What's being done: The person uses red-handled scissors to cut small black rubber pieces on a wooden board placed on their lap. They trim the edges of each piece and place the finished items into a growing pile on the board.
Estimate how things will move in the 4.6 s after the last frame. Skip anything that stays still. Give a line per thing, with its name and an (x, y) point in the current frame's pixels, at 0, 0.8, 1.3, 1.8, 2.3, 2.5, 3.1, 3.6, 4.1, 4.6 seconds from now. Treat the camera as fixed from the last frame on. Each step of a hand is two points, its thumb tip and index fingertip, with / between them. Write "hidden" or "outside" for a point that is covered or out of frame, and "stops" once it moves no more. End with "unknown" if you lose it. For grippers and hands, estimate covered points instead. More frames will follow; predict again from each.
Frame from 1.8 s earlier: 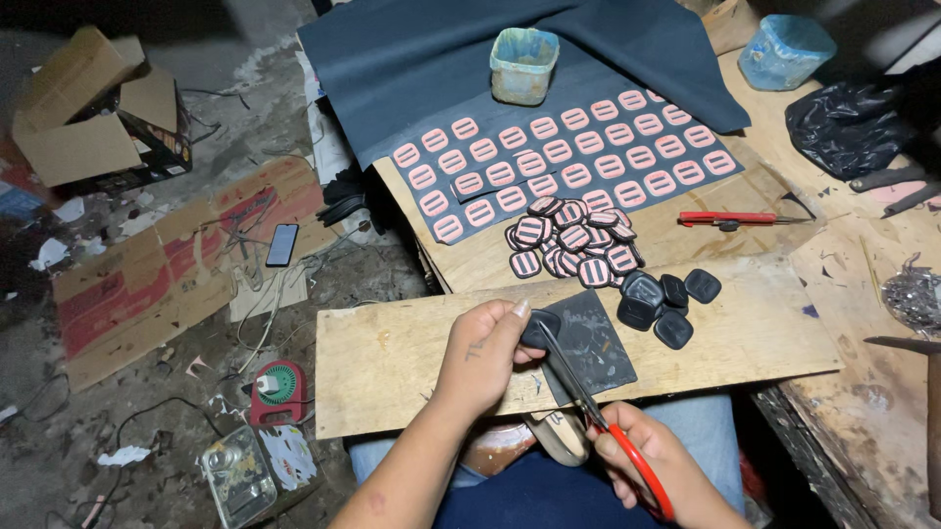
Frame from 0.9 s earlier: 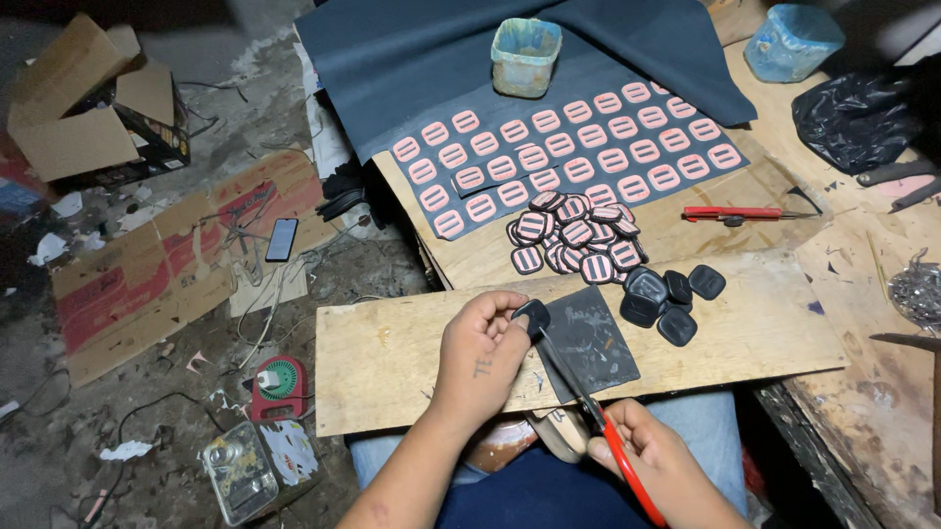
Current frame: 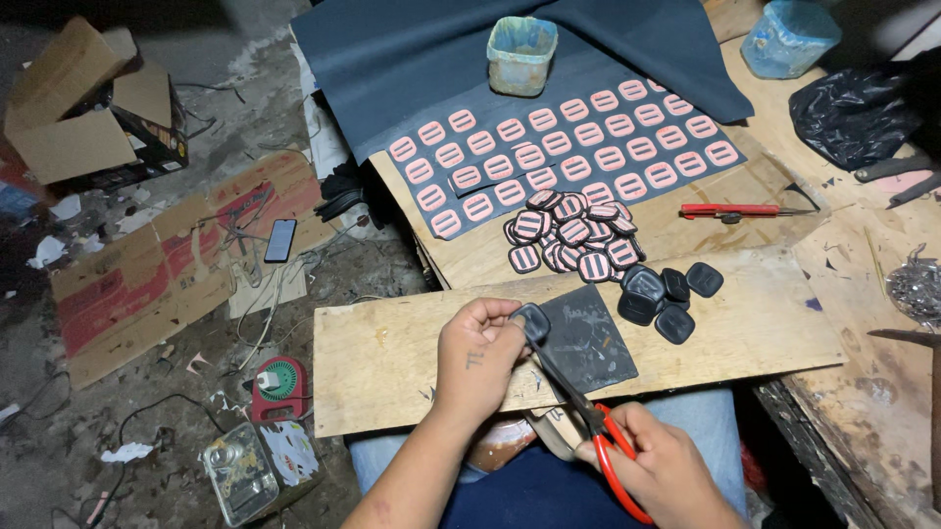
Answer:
left hand: (520, 323)/(524, 310) (523, 323)/(532, 311) (519, 316)/(517, 292) (531, 327)/(532, 324) (519, 319)/(530, 329) (521, 320)/(531, 331) (524, 324)/(531, 338) (523, 319)/(532, 326) (526, 326)/(534, 335) (528, 328)/(530, 323)
right hand: (588, 452)/(605, 433) (593, 434)/(599, 439) stops

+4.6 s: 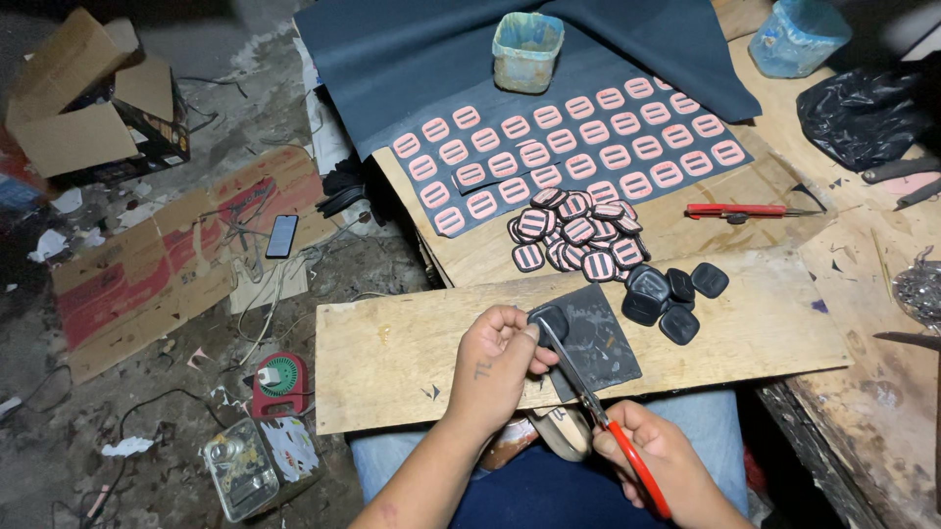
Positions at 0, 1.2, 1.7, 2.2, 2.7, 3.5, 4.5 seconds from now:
red-handled scissors: (598, 410) (597, 406) (598, 404) (600, 405) (624, 409) (635, 400) (596, 407)
small black rubber piece: (550, 325) (542, 328) (545, 323) (548, 322) (579, 311) (699, 303) (699, 303)
small black rubber piece: (598, 266) (598, 266) (598, 266) (598, 266) (598, 266) (599, 268) (549, 315)
left hand: (531, 327)/(533, 322) (530, 335)/(532, 321) (537, 337)/(529, 330) (536, 328)/(529, 327) (567, 315)/(563, 302) (590, 279)/(586, 267) (533, 311)/(537, 316)
right hand: (597, 435)/(605, 444) (588, 443)/(607, 433) (587, 442)/(604, 422) (594, 444)/(606, 429) (613, 448)/(621, 430) (623, 429)/(624, 415) (598, 435)/(591, 432)

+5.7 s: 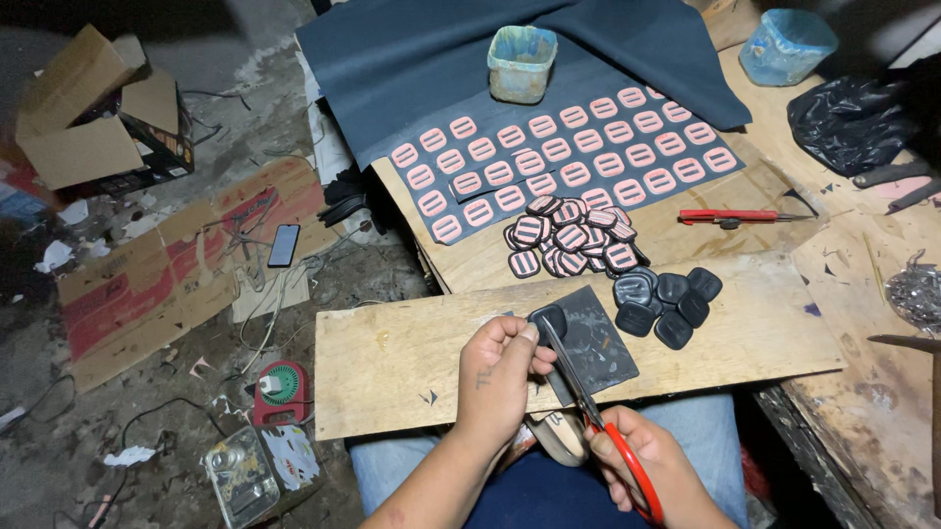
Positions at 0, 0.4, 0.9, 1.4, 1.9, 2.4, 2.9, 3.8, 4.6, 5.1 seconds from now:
left hand: (531, 329)/(539, 335) (528, 322)/(535, 317) (525, 322)/(535, 322) (525, 325)/(523, 302) (515, 311)/(526, 317) (519, 316)/(535, 325) (521, 322)/(533, 334) (513, 312)/(527, 321) (519, 321)/(531, 340) (520, 323)/(530, 325)

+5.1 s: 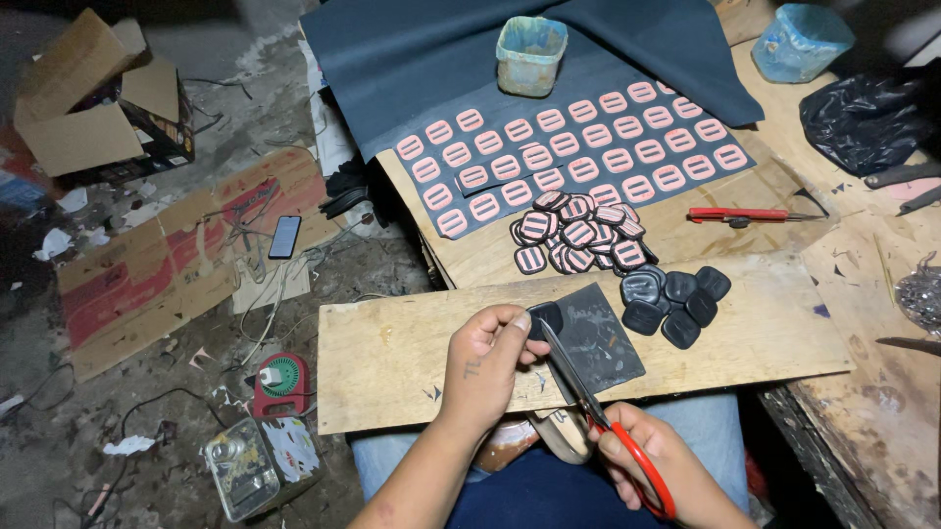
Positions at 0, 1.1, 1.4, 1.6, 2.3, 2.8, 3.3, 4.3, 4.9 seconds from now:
red-handled scissors: (597, 411) (597, 411) (600, 413) (600, 415) (595, 415) (594, 418) (623, 409) (622, 404) (596, 408)
small black rubber piece: (544, 320) (550, 324) (543, 313) (544, 316) (541, 328) (537, 334) (556, 321) (668, 309) (668, 309)
small black rubber piece: hidden hidden hidden hidden hidden hidden hidden (571, 271) (546, 318)
left hand: (525, 319)/(534, 321) (526, 321)/(531, 316) (524, 321)/(526, 306) (528, 329)/(534, 304) (518, 314)/(533, 329) (520, 315)/(532, 337) (547, 314)/(551, 310) (568, 280)/(569, 253) (527, 308)/(534, 313)
right hand: (602, 435)/(596, 443) (594, 437)/(602, 442) (597, 444)/(591, 435) (597, 446)/(591, 437) (598, 442)/(592, 441) (595, 444)/(601, 449) (619, 440)/(615, 430) (621, 433)/(608, 425) (605, 428)/(588, 434)

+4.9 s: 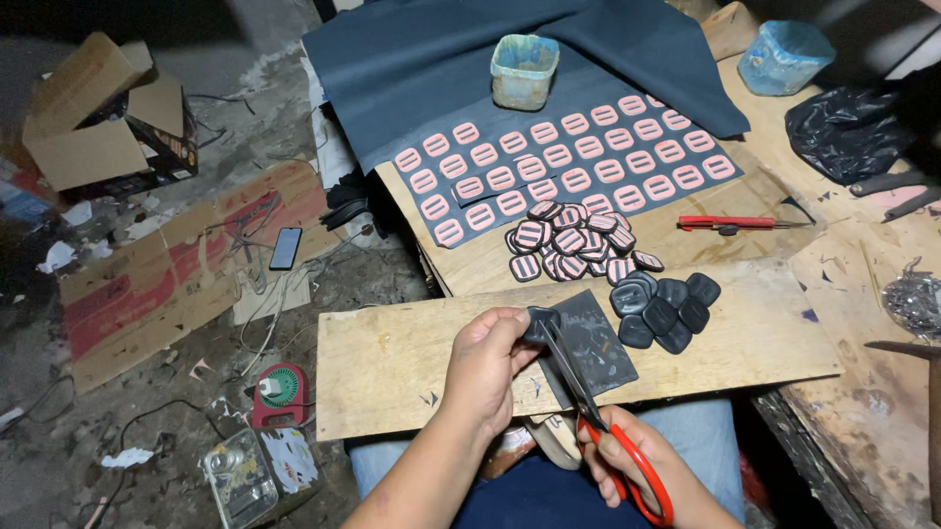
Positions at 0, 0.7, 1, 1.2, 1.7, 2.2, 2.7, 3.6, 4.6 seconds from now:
right hand: (601, 434)/(584, 441) (600, 429)/(585, 441) (595, 430)/(587, 441) (592, 429)/(587, 441) (592, 429)/(591, 445) (594, 433)/(586, 445) (590, 438)/(591, 450) (590, 444)/(590, 445) (582, 448)/(596, 435)

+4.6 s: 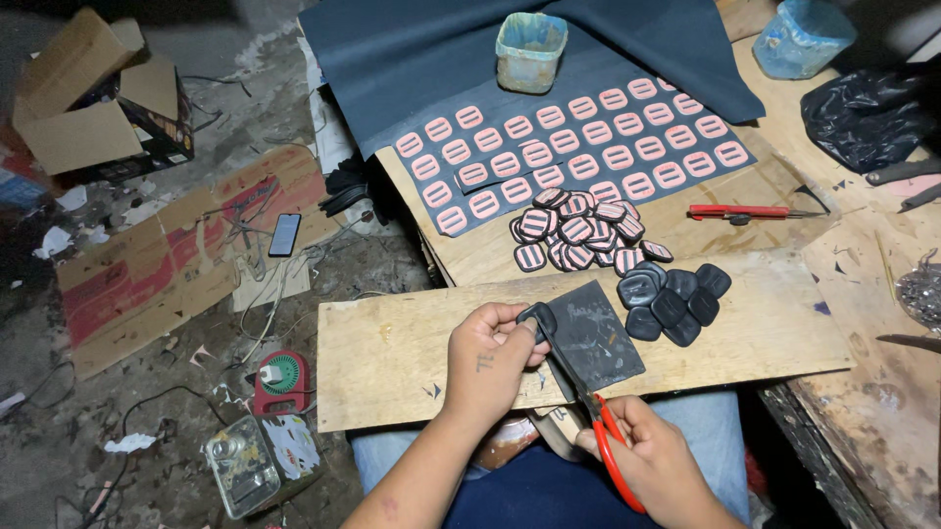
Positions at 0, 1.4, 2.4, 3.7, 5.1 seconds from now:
left hand: (529, 324)/(531, 311) (529, 331)/(533, 326) (513, 306)/(528, 312) (521, 316)/(526, 326) (527, 315)/(531, 326)
right hand: (584, 439)/(599, 425) (590, 443)/(604, 433) (600, 431)/(589, 431) (596, 442)/(603, 445) (600, 432)/(596, 435)

